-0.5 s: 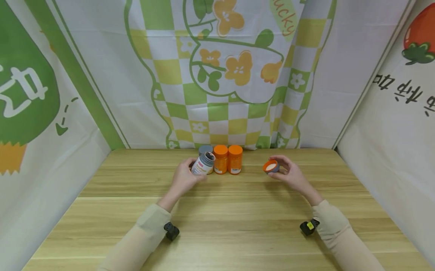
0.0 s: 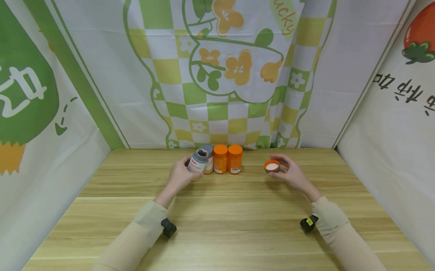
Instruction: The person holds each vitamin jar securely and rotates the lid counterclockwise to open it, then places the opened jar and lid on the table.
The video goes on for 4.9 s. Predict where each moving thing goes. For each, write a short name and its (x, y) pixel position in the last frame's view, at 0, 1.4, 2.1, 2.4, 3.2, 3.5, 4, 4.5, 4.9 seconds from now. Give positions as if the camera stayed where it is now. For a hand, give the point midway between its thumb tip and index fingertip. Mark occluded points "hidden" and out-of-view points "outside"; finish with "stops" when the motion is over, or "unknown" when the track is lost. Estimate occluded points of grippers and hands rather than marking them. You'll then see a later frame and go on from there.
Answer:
gray vitamin jar with white label: (198, 163) (187, 160) (181, 158) (180, 158) (175, 157) (174, 157) stops
gray lid with orange interior: (272, 167) (277, 165) (281, 163) (282, 163) stops
left hand: (194, 166) (183, 162) (177, 160) (177, 160) (173, 158) (172, 158) (171, 157) stops
right hand: (263, 164) (267, 163) (270, 162) (271, 161) stops

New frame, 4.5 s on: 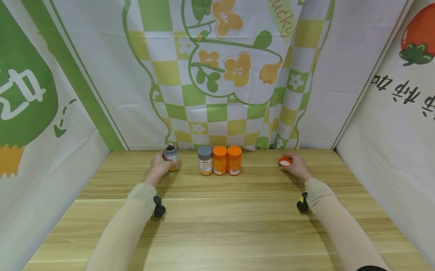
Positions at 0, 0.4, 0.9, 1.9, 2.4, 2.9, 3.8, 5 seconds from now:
left hand: (168, 159) (168, 158) (168, 158) (163, 157) (162, 160) (167, 164) (183, 165) (196, 162)
right hand: (274, 161) (272, 161) (274, 161) (276, 161) (282, 163) (286, 167) (273, 174) (259, 176)

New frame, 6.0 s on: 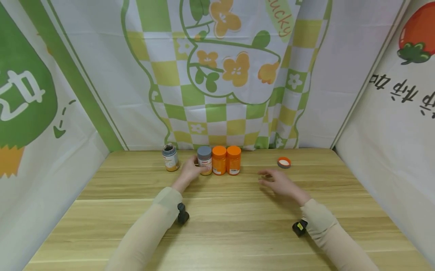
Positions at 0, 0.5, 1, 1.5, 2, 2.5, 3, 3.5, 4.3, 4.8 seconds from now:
gray vitamin jar with white label: (205, 165) (203, 165) (203, 166) (206, 166) (211, 169) (216, 172) (220, 175) (224, 177) (228, 181) (230, 183)
gray screw lid: (204, 151) (203, 152) (205, 153) (208, 155) (214, 157) (220, 161) (225, 165) (231, 168) (238, 174) (242, 176)
left hand: (200, 162) (200, 162) (200, 164) (202, 166) (207, 169) (211, 173) (215, 176) (218, 179) (222, 183) (225, 184)
right hand: (252, 176) (252, 175) (249, 175) (246, 176) (243, 177) (241, 177) (239, 175) (238, 175) (235, 173) (234, 172)

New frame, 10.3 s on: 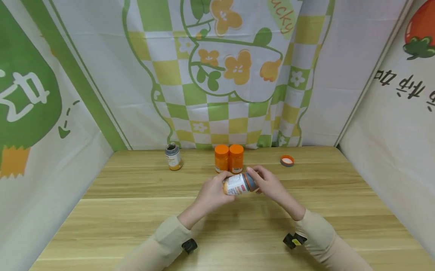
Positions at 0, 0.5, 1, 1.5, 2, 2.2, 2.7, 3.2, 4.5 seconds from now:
right hand: (242, 170) (241, 171) (240, 173) (241, 173) (242, 173) (243, 175) (246, 179) (243, 170) (242, 167)

